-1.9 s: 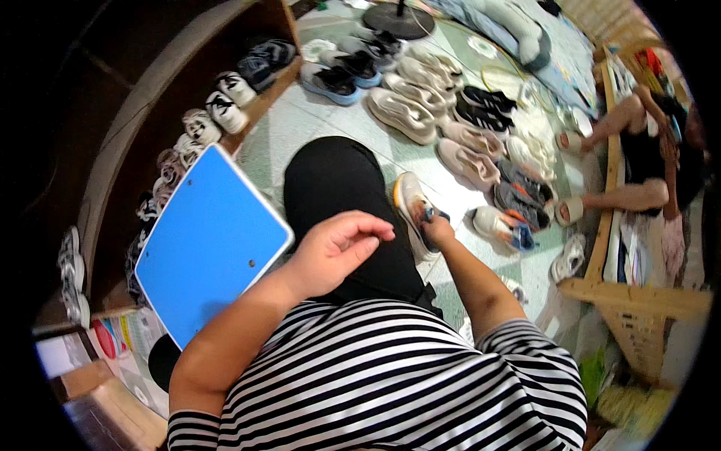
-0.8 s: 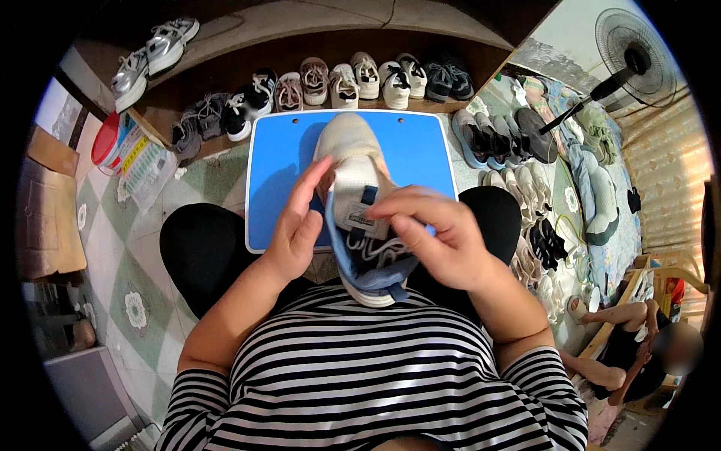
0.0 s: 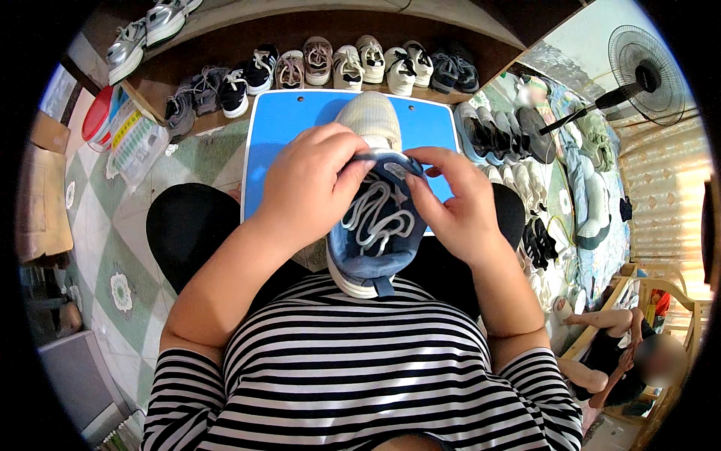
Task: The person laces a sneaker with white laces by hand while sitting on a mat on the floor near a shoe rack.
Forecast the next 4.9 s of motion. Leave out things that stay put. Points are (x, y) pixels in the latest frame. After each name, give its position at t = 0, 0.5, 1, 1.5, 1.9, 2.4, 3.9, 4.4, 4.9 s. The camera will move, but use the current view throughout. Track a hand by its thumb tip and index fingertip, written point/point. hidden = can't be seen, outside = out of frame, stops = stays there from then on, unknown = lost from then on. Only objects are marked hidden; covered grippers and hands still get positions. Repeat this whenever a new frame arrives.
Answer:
beige sneaker with blue heel: (372, 197) (370, 192) (374, 196) (377, 188) (376, 182) (376, 182) (370, 195) stops
white shoelace: (376, 214) (365, 230) (470, 189) (484, 98) (449, 97) (391, 95) (391, 110) stops
left hand: (360, 169)/(360, 152) (361, 178)/(366, 150) (329, 194)/(353, 182) (403, 203)/(391, 180) (398, 131)/(398, 137) (368, 77)/(402, 90) (374, 153)/(368, 136) stops
right hand: (411, 182)/(413, 156) (384, 219)/(384, 211) (463, 188)/(449, 193) (512, 85)/(480, 79) (484, 78)/(427, 72) (449, 138)/(437, 96) (395, 131)/(397, 130) (396, 133)/(400, 134) (388, 135)/(391, 139)

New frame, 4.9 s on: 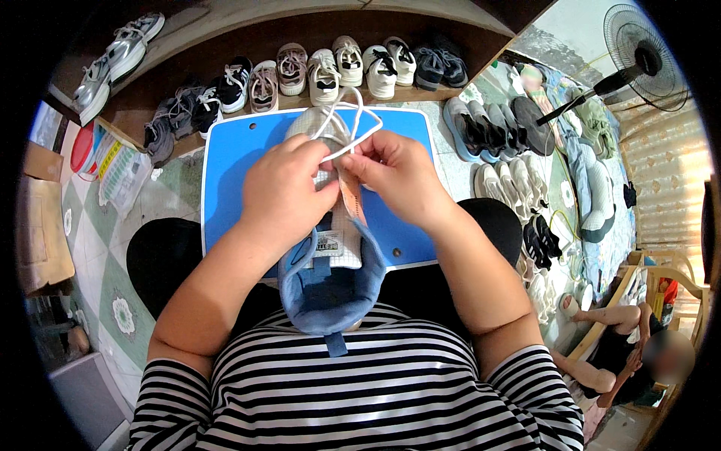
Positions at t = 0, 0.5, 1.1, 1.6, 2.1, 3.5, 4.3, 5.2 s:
beige sneaker with blue heel: (331, 225) (332, 224) (322, 220) (315, 220) (312, 223) (324, 227) (325, 225) (327, 234)
white shoelace: (347, 126) (348, 134) (334, 195) (328, 155) (326, 154) (333, 148) (306, 132) (296, 141)
left hand: (330, 183)/(324, 164) (327, 179)/(317, 172) (278, 257)/(263, 258) (238, 109)/(279, 117) (265, 119)/(282, 113) (325, 148)/(324, 131) (297, 159)/(298, 154) (337, 252)/(311, 245)
right hand: (344, 161)/(350, 163) (343, 165)/(353, 178) (329, 229)/(350, 226) (348, 221)/(348, 220) (341, 229)/(340, 225) (327, 181)/(324, 183) (325, 187)/(326, 174) (319, 185)/(325, 175)

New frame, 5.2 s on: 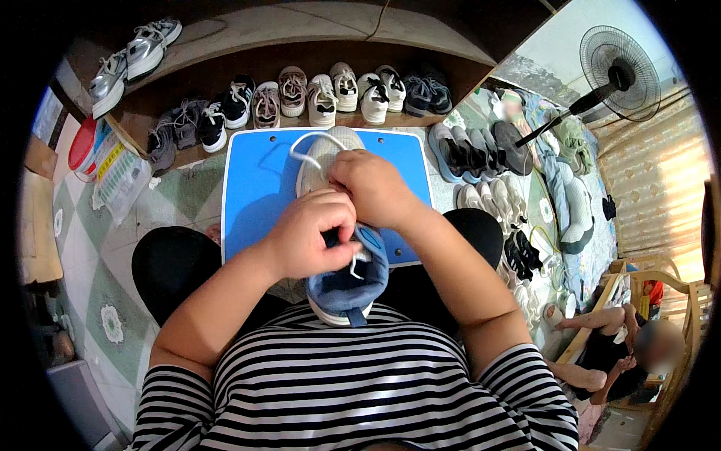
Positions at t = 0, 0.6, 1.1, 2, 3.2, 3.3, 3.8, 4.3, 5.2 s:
white shoelace: (321, 152) (358, 196) (342, 181) (360, 174) (383, 267) (385, 266) (371, 234) (375, 218) (371, 321)
left hand: (354, 246)/(335, 238) (346, 212)/(349, 201) (321, 162)/(330, 162) (348, 191)/(354, 176) (371, 254)/(363, 244) (370, 246)/(363, 236) (364, 273)/(371, 259) (361, 271)/(373, 240) (350, 233)/(359, 236)
right hand: (336, 193)/(340, 184) (366, 228)/(372, 230) (361, 232)/(365, 224) (365, 182)/(354, 183) (455, 397)/(453, 374) (455, 382)/(452, 366) (374, 252)/(378, 210) (364, 235)/(379, 238) outside/(450, 438)

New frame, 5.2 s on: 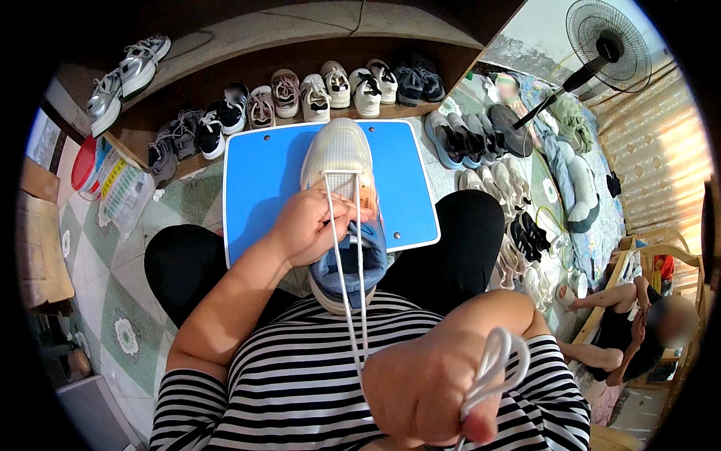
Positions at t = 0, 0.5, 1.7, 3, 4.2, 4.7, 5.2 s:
white shoelace: (358, 293) (380, 294) (353, 180) (365, 168) (342, 167) (340, 170) (348, 173)
left hand: (344, 220)/(354, 222) (367, 225)/(379, 218) (251, 177)/(229, 174) (339, 183)/(339, 176) (341, 179)/(338, 175) (329, 173)/(323, 169) (336, 183)/(334, 178)
right hand: (504, 431)/(452, 416) (548, 391)/(478, 391) (463, 119)/(455, 113) (377, 153)/(374, 149) (356, 168)/(356, 163) (353, 175)/(363, 176) (355, 197)/(366, 183)

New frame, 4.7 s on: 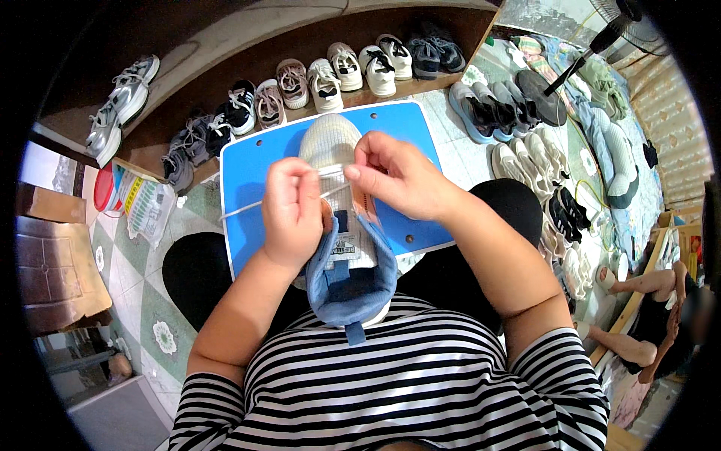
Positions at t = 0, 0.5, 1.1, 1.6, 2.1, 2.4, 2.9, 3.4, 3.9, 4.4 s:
beige sneaker with blue heel: (344, 223) (343, 225) (337, 221) (333, 228) (330, 225) (332, 226) (333, 222) (339, 218) (360, 210) (361, 216)
white shoelace: (332, 173) (342, 175) (329, 175) (319, 176) (317, 181) (305, 187) (317, 193) (341, 222) (315, 177) (316, 175)
left hand: (320, 178)/(313, 174) (330, 188)/(328, 181) (294, 180)/(290, 178) (275, 177)/(276, 181) (306, 205)/(296, 200) (283, 183)/(281, 191) (322, 259)/(305, 252) (326, 379)/(323, 360) (262, 202)/(253, 196) (261, 122)/(284, 125)
right hand: (347, 178)/(362, 175) (352, 203)/(366, 183) (366, 211)/(358, 195) (372, 206)/(368, 206) (369, 211)/(375, 208) (369, 209)/(373, 209) (375, 203)/(383, 206) (388, 217)/(402, 217) (403, 201)/(410, 199) (326, 211)/(322, 200)

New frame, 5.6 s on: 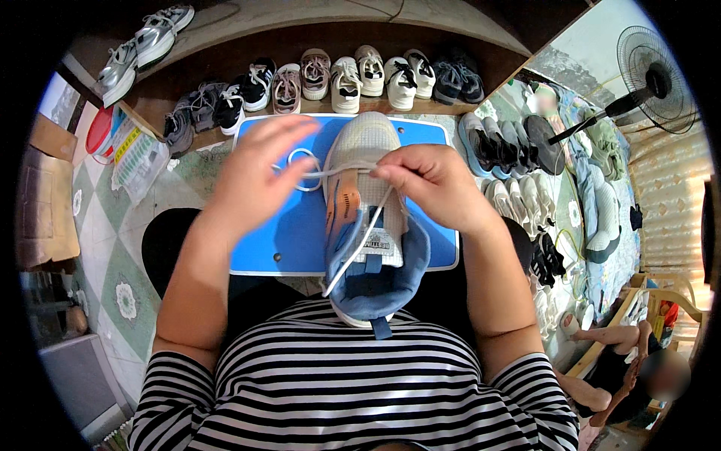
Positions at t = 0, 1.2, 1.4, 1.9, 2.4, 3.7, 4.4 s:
white shoelace: (349, 173) (349, 186) (349, 181) (347, 186) (347, 171) (379, 180) (395, 181)
left hand: (306, 159)/(313, 135) (336, 172)/(334, 171) (336, 176)/(332, 175) (337, 181)/(332, 176) (354, 248)/(342, 177) (327, 229)/(358, 200) (345, 230)/(358, 213)
right hand: (381, 171)/(379, 176) (362, 194)/(374, 186) (360, 192)/(369, 180) (358, 186)/(363, 181) (361, 192)/(360, 185) (421, 191)/(426, 187) (485, 151)/(482, 146)

